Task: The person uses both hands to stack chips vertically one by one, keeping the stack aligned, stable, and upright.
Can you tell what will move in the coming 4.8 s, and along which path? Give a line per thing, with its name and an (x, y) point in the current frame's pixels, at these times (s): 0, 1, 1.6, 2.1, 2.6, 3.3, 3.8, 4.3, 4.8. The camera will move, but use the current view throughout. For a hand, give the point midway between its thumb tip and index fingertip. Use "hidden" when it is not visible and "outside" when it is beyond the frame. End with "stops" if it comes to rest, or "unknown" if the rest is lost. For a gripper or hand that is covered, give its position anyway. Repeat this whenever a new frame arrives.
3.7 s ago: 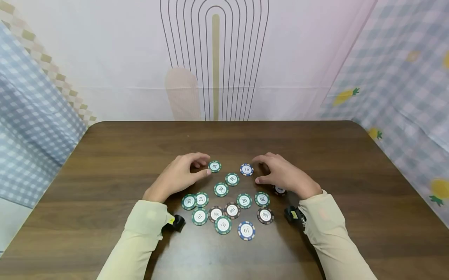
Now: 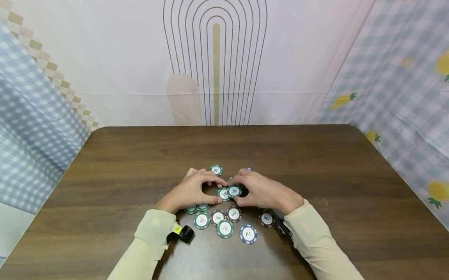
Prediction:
green 20 poker chip: (235, 191) (226, 191) stops
blue 10 poker chip: (248, 170) (248, 170) (248, 170) (248, 170) (248, 170) (248, 170) (247, 174) (248, 175) (251, 180)
right hand: (233, 192) (228, 192) (227, 192) (230, 186) (240, 175) (248, 172) (247, 174) (248, 176) (252, 182)

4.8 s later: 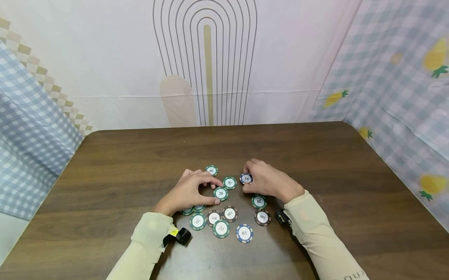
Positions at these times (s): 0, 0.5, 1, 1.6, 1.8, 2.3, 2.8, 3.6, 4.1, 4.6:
blue 10 poker chip: (246, 179) (245, 179) (241, 181) (235, 185) (234, 185) (228, 189) (223, 192) stops
right hand: (248, 181) (245, 181) (242, 182) (235, 186) (234, 187) (229, 189) (224, 192) (221, 191) (222, 188) (229, 182)

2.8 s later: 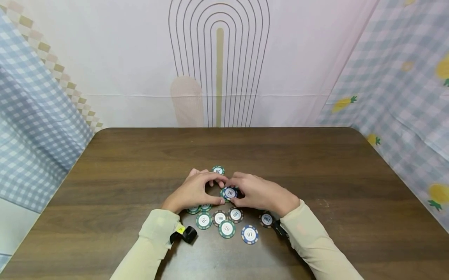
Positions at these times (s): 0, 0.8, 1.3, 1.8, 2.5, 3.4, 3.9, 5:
green 20 poker chip: (235, 184) (235, 184) (235, 184) (235, 184) (235, 183) (240, 187) (239, 188) (230, 192)
right hand: (230, 193) (227, 192) (229, 189) (236, 183) (235, 183) (241, 188) (240, 189) (231, 195)

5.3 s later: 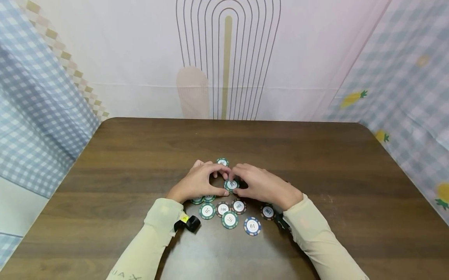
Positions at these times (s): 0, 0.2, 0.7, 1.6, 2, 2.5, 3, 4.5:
right hand: (234, 187) (233, 186) (233, 186) (236, 184) (240, 186) (263, 185) (279, 190) (288, 190)

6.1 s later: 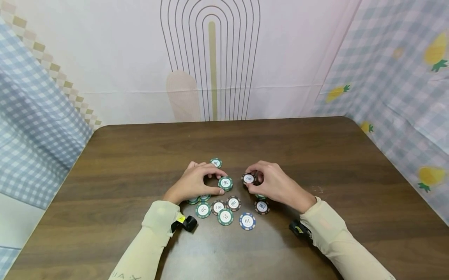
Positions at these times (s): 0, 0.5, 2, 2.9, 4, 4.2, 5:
brown 100 poker chip: (248, 179) (239, 178) (229, 182) (225, 182) stops
right hand: (248, 180) (239, 179) (234, 183) (234, 184) (263, 189) (264, 192) (268, 193)

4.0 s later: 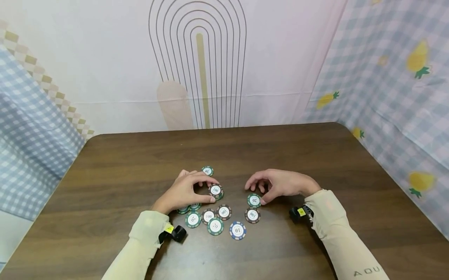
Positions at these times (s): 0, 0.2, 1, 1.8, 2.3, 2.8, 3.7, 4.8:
green 20 poker chip: (255, 201) (255, 201) (256, 199) (271, 211) (271, 211) (271, 210) (271, 209) (252, 196)
right hand: (254, 196) (254, 200) (258, 200) (254, 192) (262, 202) (268, 210) (272, 210) (252, 196)

